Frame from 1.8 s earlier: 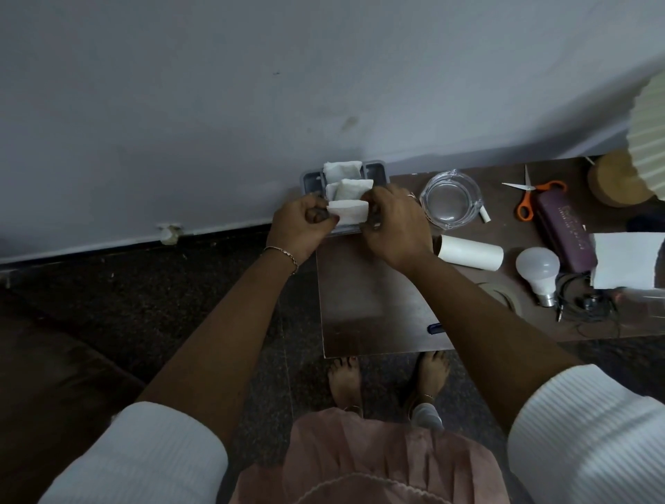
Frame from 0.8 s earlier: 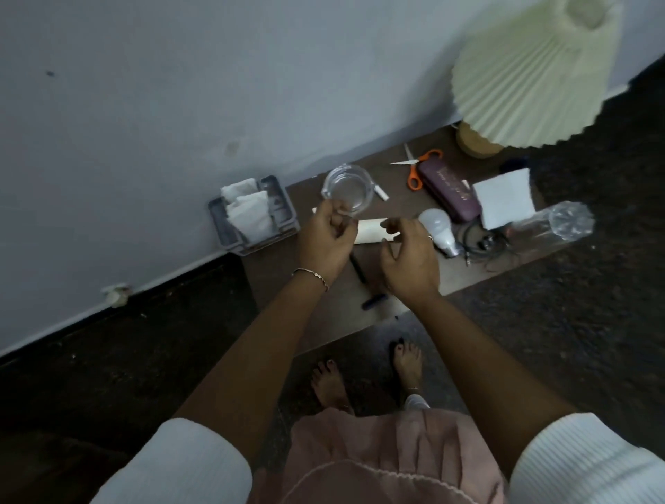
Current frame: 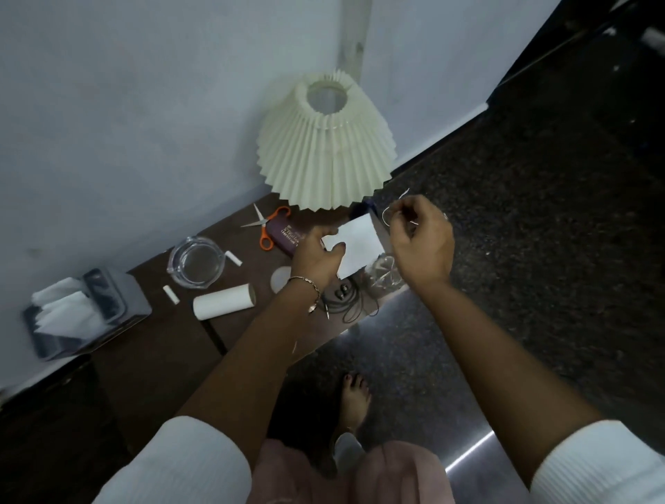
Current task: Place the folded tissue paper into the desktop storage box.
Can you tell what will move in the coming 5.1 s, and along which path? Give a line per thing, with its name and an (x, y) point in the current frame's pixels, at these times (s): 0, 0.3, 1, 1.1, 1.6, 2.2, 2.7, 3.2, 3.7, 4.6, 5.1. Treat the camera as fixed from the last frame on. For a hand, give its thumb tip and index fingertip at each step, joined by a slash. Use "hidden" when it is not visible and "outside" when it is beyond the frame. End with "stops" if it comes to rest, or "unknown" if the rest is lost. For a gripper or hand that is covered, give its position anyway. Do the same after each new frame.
white tissue sheet: (354, 244) (358, 245) (358, 248) (358, 248) (355, 235) (265, 255) (130, 332) (66, 373) (66, 327) (86, 316) (90, 320)
left hand: (342, 246)/(338, 233) (345, 239)/(333, 217) (353, 227)/(337, 218) (353, 225)/(338, 220) (348, 233)/(341, 228) (249, 252)/(236, 248) (84, 342)/(94, 333) (27, 368)/(53, 362) (38, 333)/(34, 317) (65, 333)/(57, 319) (45, 331)/(37, 324)
right hand: (396, 213)/(391, 208) (381, 227)/(383, 227) (373, 237)/(377, 228) (373, 238)/(377, 231) (367, 230)/(369, 222) (271, 253)/(278, 241) (118, 326)/(126, 316) (31, 407)/(49, 376) (61, 332)/(55, 293) (86, 319)/(79, 309) (95, 316)/(98, 307)

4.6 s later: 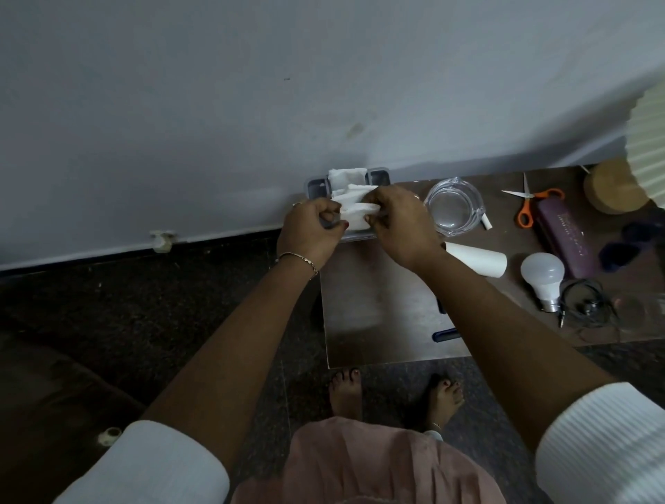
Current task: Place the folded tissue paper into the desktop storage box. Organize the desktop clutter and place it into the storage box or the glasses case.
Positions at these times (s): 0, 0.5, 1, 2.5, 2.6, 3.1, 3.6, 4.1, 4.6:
clear drinking glass: (641, 311) (641, 311) (641, 311) (641, 311) (641, 311) (656, 306) outside (611, 248) (496, 197)
left hand: (348, 222)/(341, 205) (334, 212)/(332, 202) (319, 210)/(322, 202) (531, 342)/(529, 333) (568, 340)/(575, 334) (663, 322)/outside outside (658, 237)/(618, 245) (542, 228)/(510, 173)
right hand: (372, 218)/(367, 205) (379, 220)/(380, 211) (396, 217)/(396, 209) (625, 363)/(652, 362) (661, 354)/outside outside outside (661, 281)/outside (507, 234)/(516, 200)

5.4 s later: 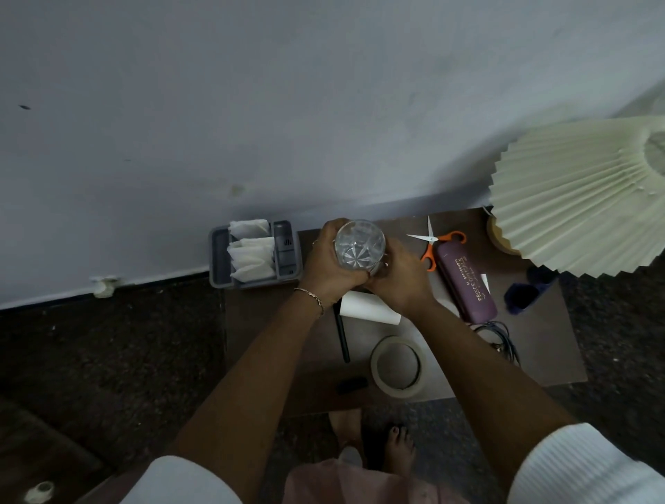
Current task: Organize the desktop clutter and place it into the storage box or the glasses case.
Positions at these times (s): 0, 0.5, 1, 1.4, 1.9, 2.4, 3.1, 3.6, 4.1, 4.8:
black pen: (342, 335) (342, 335) (342, 335) (342, 335) (342, 335) (342, 335) (342, 335) (307, 332) (289, 323) (329, 344)
dark blue pen cap: (352, 385) (352, 385) (352, 385) (352, 385) (352, 385) (324, 370) (299, 351) (272, 350) (249, 343) (281, 350)
left hand: (374, 274)/(355, 229) (372, 274)/(355, 226) (357, 284)/(329, 240) (335, 354)/(342, 328) (357, 397)/(347, 378) (325, 380)/(318, 374) (300, 364)/(298, 358) (274, 356)/(275, 349) (239, 351)/(232, 353) (270, 351)/(264, 345)
right hand: (354, 279)/(371, 247) (353, 275)/(370, 243) (393, 284)/(387, 257) (431, 346)/(425, 331) (425, 396)/(419, 372) (415, 390)/(399, 369) (360, 361)/(348, 349) (299, 338)/(301, 334) (297, 334)/(297, 328) (332, 355)/(328, 343)

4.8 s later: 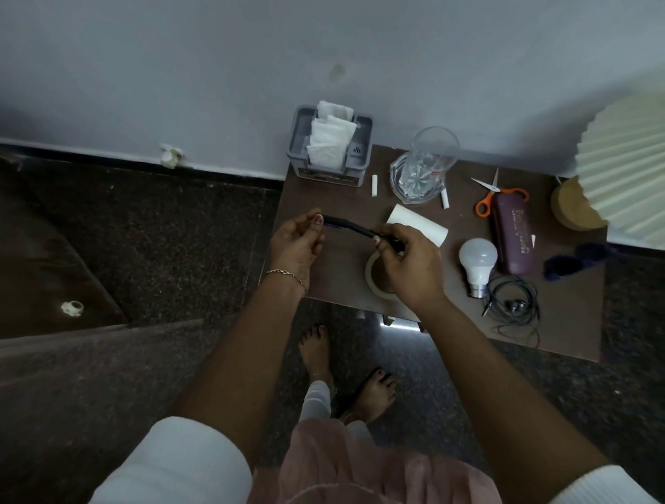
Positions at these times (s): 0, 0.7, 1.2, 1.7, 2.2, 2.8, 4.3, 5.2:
black pen: (374, 235) (424, 241) (422, 234) (416, 224) (407, 230) (361, 216) (355, 225) (354, 226)
dark blue pen cap: (334, 221) (350, 227) (366, 222) (370, 217) (374, 218) (331, 209) (321, 218) (328, 220)
left hand: (324, 219)/(321, 211) (339, 224)/(337, 220) (356, 221)/(354, 216) (359, 214)/(356, 208) (365, 209)/(362, 207) (334, 209)/(325, 201) (361, 222)/(359, 214) (436, 257)/(411, 251)
right hand: (378, 239)/(376, 230) (429, 236)/(426, 229) (422, 229)/(415, 222) (421, 219)/(413, 216) (406, 224)/(401, 221) (390, 223)/(392, 222) (403, 265)/(404, 250) (488, 304)/(481, 292)

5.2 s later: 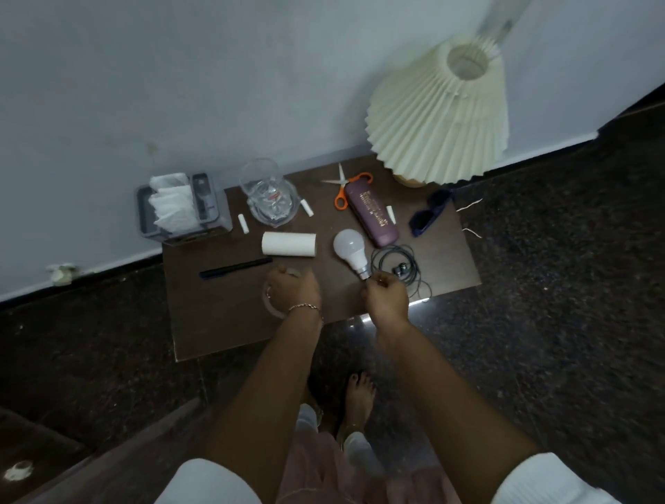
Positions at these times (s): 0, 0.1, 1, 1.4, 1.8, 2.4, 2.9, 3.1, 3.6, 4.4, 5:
purple glasses case: (371, 212) (371, 212) (369, 204) (372, 203) (385, 219) (382, 254) (383, 266) (385, 270) (371, 255) (379, 244) (371, 252)
left hand: (303, 266)/(287, 269) (333, 254)/(315, 253) (375, 211)/(344, 197) (375, 203)/(350, 193) (372, 206)/(382, 220) (374, 242)/(386, 245) (373, 252)/(387, 255) (373, 253)/(389, 257) (358, 238)/(377, 246) (374, 242)/(377, 232) (341, 249)/(353, 246)
right hand: (367, 282)/(363, 273) (396, 270)/(394, 262) (369, 232)/(386, 217) (366, 230)/(386, 216) (374, 247)/(392, 219) (376, 257)/(377, 261) (367, 280)/(369, 278) (367, 281)/(368, 276) (362, 275)/(381, 258) (387, 233)/(379, 234) (402, 250)/(387, 254)

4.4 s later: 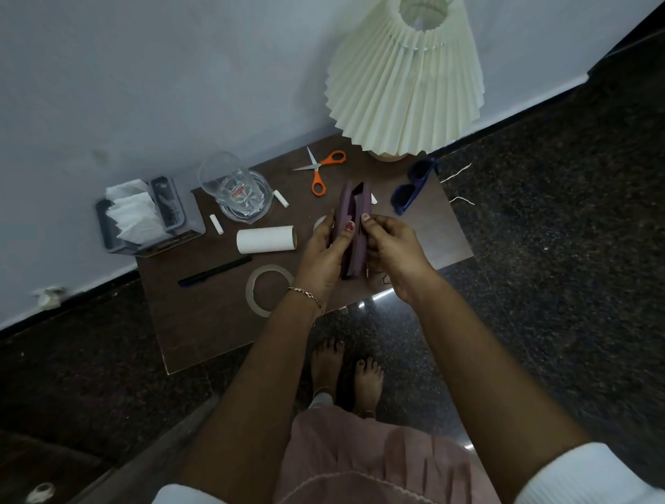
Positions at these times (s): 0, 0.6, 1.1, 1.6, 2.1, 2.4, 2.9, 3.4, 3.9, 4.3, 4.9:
purple glasses case: (352, 231) (344, 241) (325, 294) (319, 295) (322, 284) stops
blue sunglasses: (414, 185) (414, 185) (414, 185) (414, 185) (414, 185) (414, 185) (418, 181) (424, 175) (413, 235) (392, 264) (336, 305)
left hand: (351, 228)/(354, 216) (316, 240)/(329, 234) (306, 280)/(307, 277) (309, 278)/(307, 268) (310, 259)/(305, 244) (356, 231)/(350, 210) (407, 209)/(406, 195) (419, 195)/(419, 190) (414, 240)/(394, 200) (390, 262)/(375, 235) (303, 318)/(301, 309)
right hand: (363, 216)/(356, 218) (383, 232)/(368, 238) (340, 312)/(342, 312) (332, 308)/(330, 317) (346, 305)/(345, 311) (389, 272)/(391, 275) (405, 214)/(411, 201) (417, 203)/(414, 195) (439, 262)/(436, 251) (427, 285)/(424, 273) (364, 303)/(369, 288)

